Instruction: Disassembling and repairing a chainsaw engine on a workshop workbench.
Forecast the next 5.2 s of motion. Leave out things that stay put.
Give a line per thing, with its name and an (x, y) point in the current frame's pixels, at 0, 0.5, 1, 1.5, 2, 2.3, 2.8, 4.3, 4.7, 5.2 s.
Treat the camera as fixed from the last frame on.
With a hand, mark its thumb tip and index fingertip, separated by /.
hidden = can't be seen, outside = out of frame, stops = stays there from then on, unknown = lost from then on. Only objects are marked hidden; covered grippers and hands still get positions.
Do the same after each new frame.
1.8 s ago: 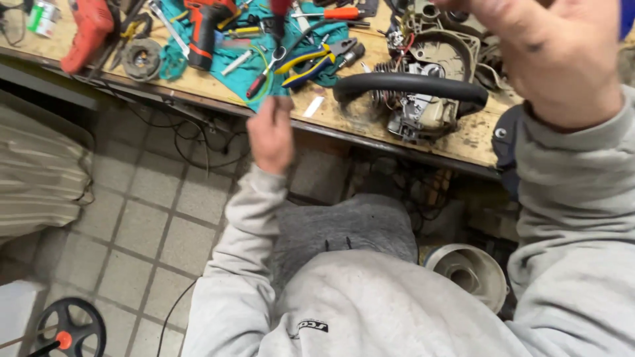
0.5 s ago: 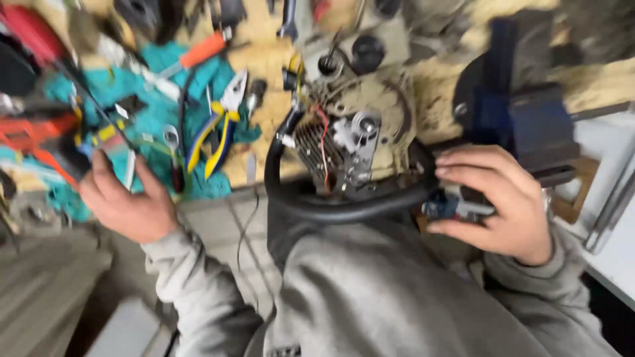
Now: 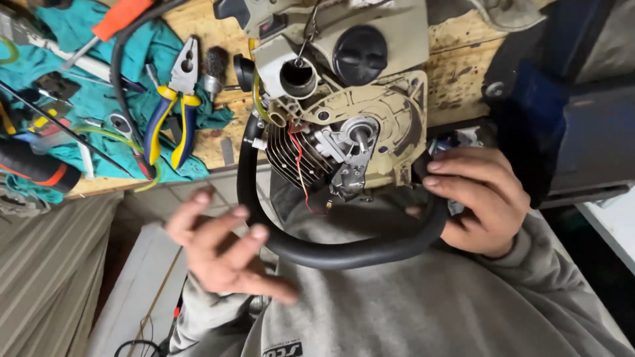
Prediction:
partly disassembled chainsaw with black loop handle: (342, 114) (345, 130) (353, 147) (347, 137) (352, 128) (350, 128) (353, 132) (354, 133) (355, 131) (349, 133)
left hand: (303, 300)/(264, 225) (282, 216)/(217, 213) (322, 219)/(309, 204) (341, 238)/(329, 202) (349, 217)/(327, 189) (352, 212)/(330, 184) (353, 211)/(332, 185) (353, 214)/(337, 187) (353, 214)/(335, 186) (347, 213)/(333, 187)
right hand: (411, 203)/(430, 180) (395, 215)/(428, 178) (414, 203)/(435, 186) (404, 192)/(425, 169) (372, 214)/(428, 182) (376, 203)/(436, 167) (373, 204)/(432, 171) (375, 205)/(431, 170) (376, 204)/(434, 170) (372, 207)/(424, 170)

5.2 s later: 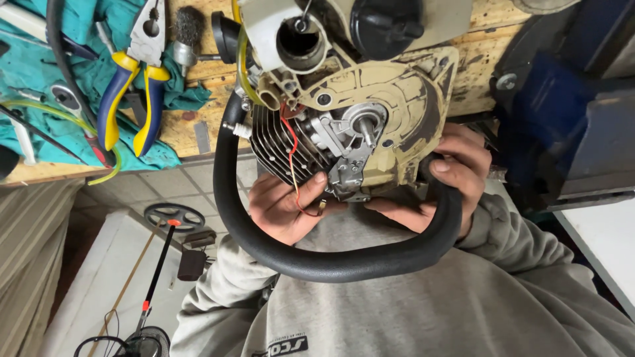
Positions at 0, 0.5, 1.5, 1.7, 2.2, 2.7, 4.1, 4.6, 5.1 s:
partly disassembled chainsaw with black loop handle: (344, 111) (347, 108) (337, 114) (336, 114) (337, 112) (342, 114) (369, 124) hidden hidden
left hand: (338, 202)/(326, 176) (339, 203)/(325, 176) (333, 200)/(328, 178) (333, 200)/(328, 177) (336, 201)/(328, 177) (341, 204)/(331, 181) (327, 209)/(330, 191) (216, 299)/(224, 210) outside
right hand: (369, 198)/(438, 163) (370, 198)/(446, 161) (372, 200)/(448, 169) (372, 198)/(448, 169) (375, 199)/(452, 167) (393, 194)/(444, 196) (439, 186)/(455, 161) outside outside/(40, 280)

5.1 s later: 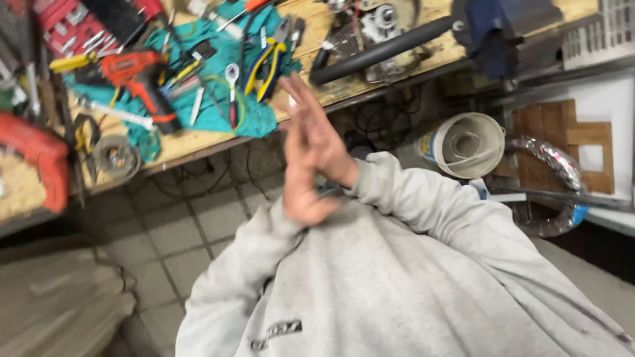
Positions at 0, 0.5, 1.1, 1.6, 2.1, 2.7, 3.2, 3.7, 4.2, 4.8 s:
partly disassembled chainsaw with black loop handle: (375, 25) (375, 25) (433, 22) (434, 15) (426, 6) (425, 14) (419, 22) (408, 41) (419, 46) (419, 44)
left hand: (337, 202)/(322, 132) (357, 105)/(355, 65) (395, 122)/(379, 94) (393, 97)/(376, 105) (365, 61)/(350, 77) (362, 12)/(353, 20) unknown
right hand: (297, 135)/(288, 83) (368, 128)/(356, 112) (448, 111)/(451, 85) (426, 108)/(434, 97) (412, 96)/(410, 84) (404, 102)/(400, 64) (395, 107)/(401, 79) (397, 107)/(402, 85) (402, 101)/(407, 84) (391, 108)/(398, 88)

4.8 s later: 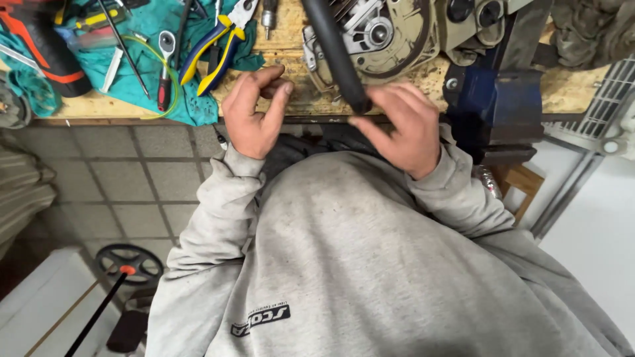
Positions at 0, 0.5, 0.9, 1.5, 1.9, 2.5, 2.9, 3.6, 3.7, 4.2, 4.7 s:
partly disassembled chainsaw with black loop handle: (402, 28) outside outside (399, 17) (398, 12) (392, 16) (387, 19) (390, 21) (390, 21) (389, 22) (395, 21)
left hand: (290, 84)/(284, 68) (302, 98)/(297, 96) (304, 83)/(298, 78) (291, 93)/(280, 70) (304, 104)/(284, 72) (305, 109)/(292, 77) (303, 111)/(293, 76) (303, 111)/(293, 80) (303, 109)/(291, 74) (303, 112)/(291, 83) (300, 110)/(288, 84)
right hand: (350, 115)/(362, 91) (386, 122)/(386, 100) (391, 133)/(388, 112) (384, 131)/(385, 103) (385, 126)/(383, 99) (380, 129)/(383, 103) (380, 132)/(381, 107) (380, 135)/(383, 109) (380, 134)/(383, 108) (384, 129)/(388, 104) (388, 128)/(393, 101)

